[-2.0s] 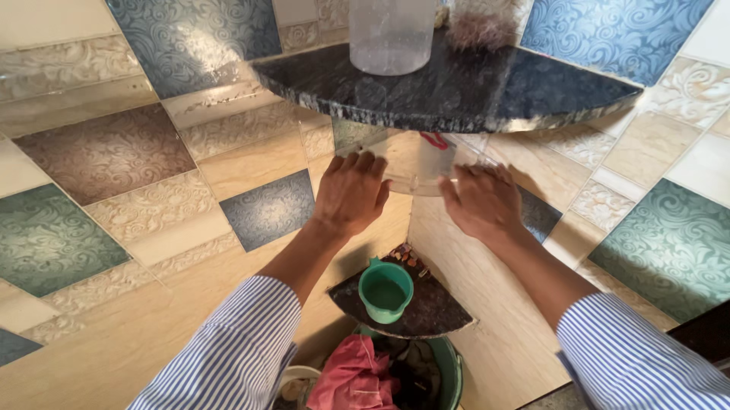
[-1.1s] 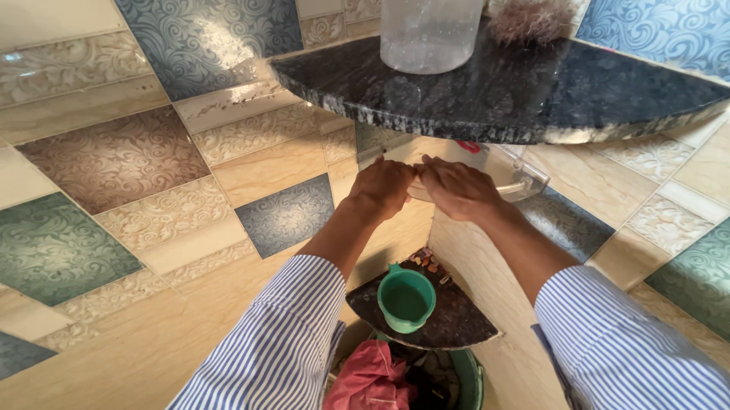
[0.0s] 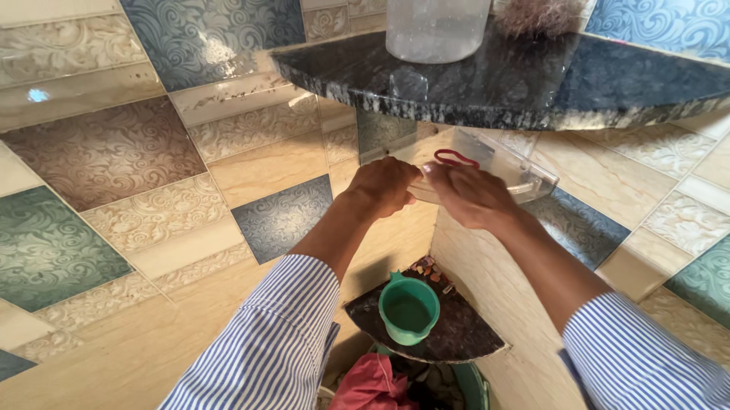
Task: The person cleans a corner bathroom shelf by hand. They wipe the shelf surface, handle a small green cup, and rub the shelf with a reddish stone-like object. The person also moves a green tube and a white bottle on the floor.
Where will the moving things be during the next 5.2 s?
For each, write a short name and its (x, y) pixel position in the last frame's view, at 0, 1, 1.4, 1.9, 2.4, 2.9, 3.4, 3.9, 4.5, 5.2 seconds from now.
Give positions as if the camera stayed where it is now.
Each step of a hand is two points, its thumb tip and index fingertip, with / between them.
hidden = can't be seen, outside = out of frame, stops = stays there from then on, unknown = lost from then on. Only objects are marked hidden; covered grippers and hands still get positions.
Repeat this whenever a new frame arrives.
left hand: (411, 201)/(419, 175) (413, 198)/(419, 174) (423, 203)/(434, 164) (448, 223)/(437, 182) (437, 158)/(399, 194) (502, 159)/(455, 198) (435, 154)/(406, 185) (419, 150)/(395, 170) (438, 157)/(407, 183) (409, 157)/(387, 178)
right hand: (433, 164)/(436, 180) (459, 164)/(476, 193) (440, 166)/(455, 176) (482, 169)/(495, 184) (486, 165)/(504, 200) (487, 161)/(501, 177) (480, 165)/(487, 181) (497, 177)/(507, 184) (497, 182)/(503, 186) (485, 184)/(492, 182)

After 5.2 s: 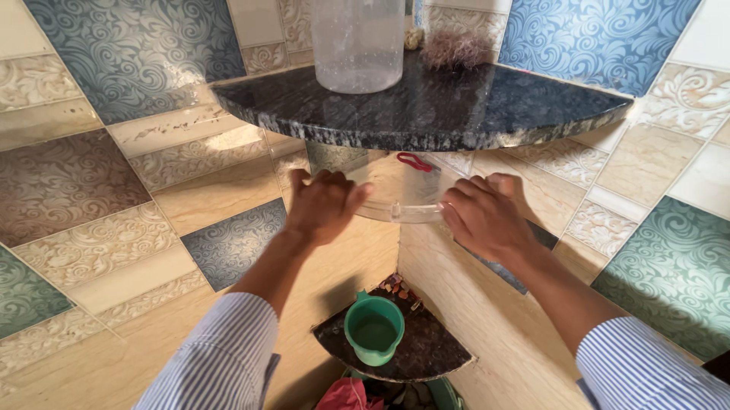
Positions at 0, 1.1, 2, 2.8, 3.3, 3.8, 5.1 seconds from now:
left hand: (369, 188)/(351, 209) (364, 275)/(361, 286) (356, 258)/(365, 266) (363, 248)/(380, 262) (353, 223)/(365, 250) (328, 246)/(342, 273) (249, 347)/(261, 327)
right hand: (442, 211)/(449, 209) (377, 295)/(378, 297) (384, 257)/(384, 262) (389, 247)/(374, 268) (377, 239)/(363, 270) (370, 307)/(364, 288) (287, 337)/(275, 324)

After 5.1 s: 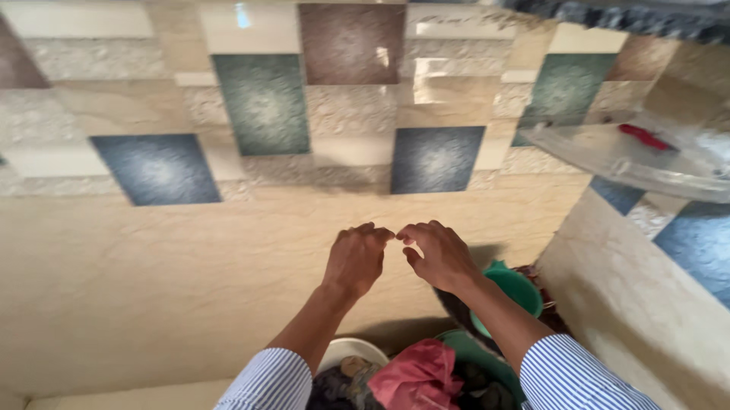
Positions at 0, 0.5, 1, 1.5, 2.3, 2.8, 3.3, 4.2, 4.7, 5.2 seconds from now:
left hand: (378, 247)/(390, 237) (309, 265)/(317, 253) (241, 319)/(248, 304) (230, 399)/(235, 390) outside outside outside outside outside outside
right hand: (407, 252)/(401, 239) (342, 259)/(334, 254) (272, 312)/(264, 309) (252, 392)/(244, 392) outside outside outside outside outside outside

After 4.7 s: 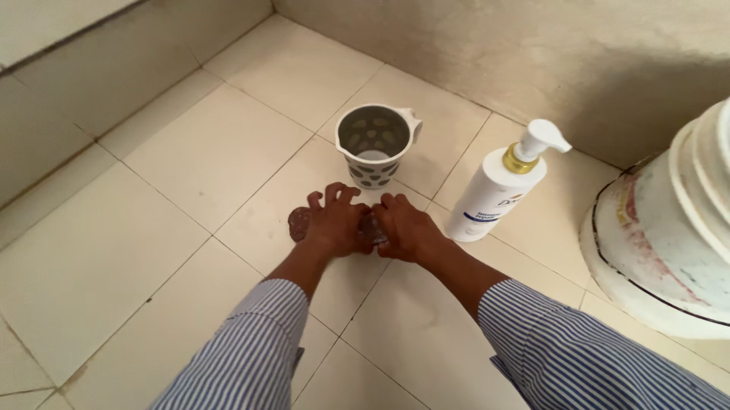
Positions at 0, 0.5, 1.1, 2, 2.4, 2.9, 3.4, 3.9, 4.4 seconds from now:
oblong reddish speckled stone: (372, 229) (380, 170) outside hidden hidden hidden hidden hidden hidden
left hand: (367, 257)/(366, 218) (370, 204)/(367, 166) (664, 65)/(622, 8) unknown
right hand: (383, 253)/(379, 218) (375, 194)/(390, 113) (716, 45)/outside unknown

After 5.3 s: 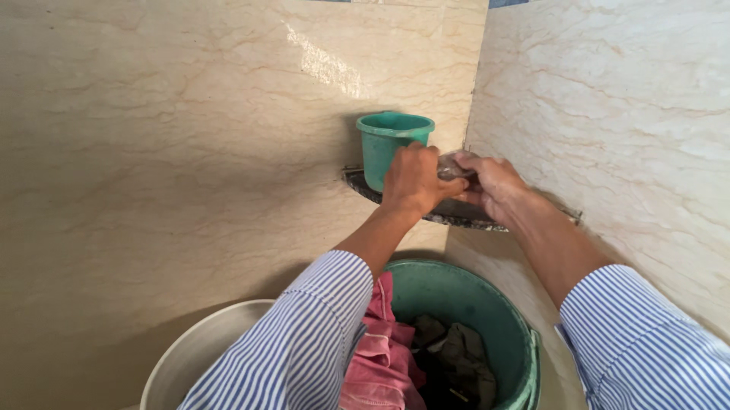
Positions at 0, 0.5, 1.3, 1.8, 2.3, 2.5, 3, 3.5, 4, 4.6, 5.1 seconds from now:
left hand: (461, 189)/(435, 165) (444, 212)/(427, 196) (454, 196)/(446, 197) (454, 195)/(447, 197) (453, 201)/(447, 199) (453, 200)/(447, 198) (454, 202)/(445, 198) (455, 205)/(443, 194) (453, 205)/(440, 192) (457, 203)/(450, 199) (466, 209)/(459, 203)
right hand: (460, 155)/(448, 159) (466, 166)/(460, 170) (471, 169)/(461, 170) (470, 170)/(461, 171) (468, 167)/(464, 171) (469, 168)/(458, 170) (469, 171)/(461, 174) (467, 169)/(465, 178) (464, 171)/(462, 177) (468, 183)/(475, 191) (465, 172)/(475, 185)

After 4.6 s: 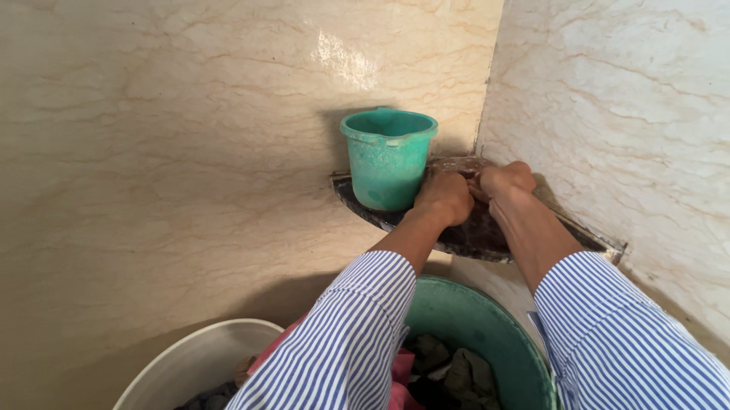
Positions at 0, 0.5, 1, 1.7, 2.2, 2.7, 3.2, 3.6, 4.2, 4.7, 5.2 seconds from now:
oblong reddish speckled stone: (459, 166) (458, 165) (471, 197) (471, 197) (471, 197) hidden hidden hidden hidden hidden hidden
left hand: (466, 196)/(458, 191) (477, 204)/(469, 196) (454, 188)/(464, 168) (274, 212)/(278, 207) (73, 267)/(77, 261) outside outside outside outside outside outside
right hand: (480, 172)/(488, 181) (477, 160)/(488, 175) (484, 153)/(492, 153) (348, 167)/(362, 185) (211, 208)/(232, 226) (71, 295)/(105, 306) outside outside outside outside outside

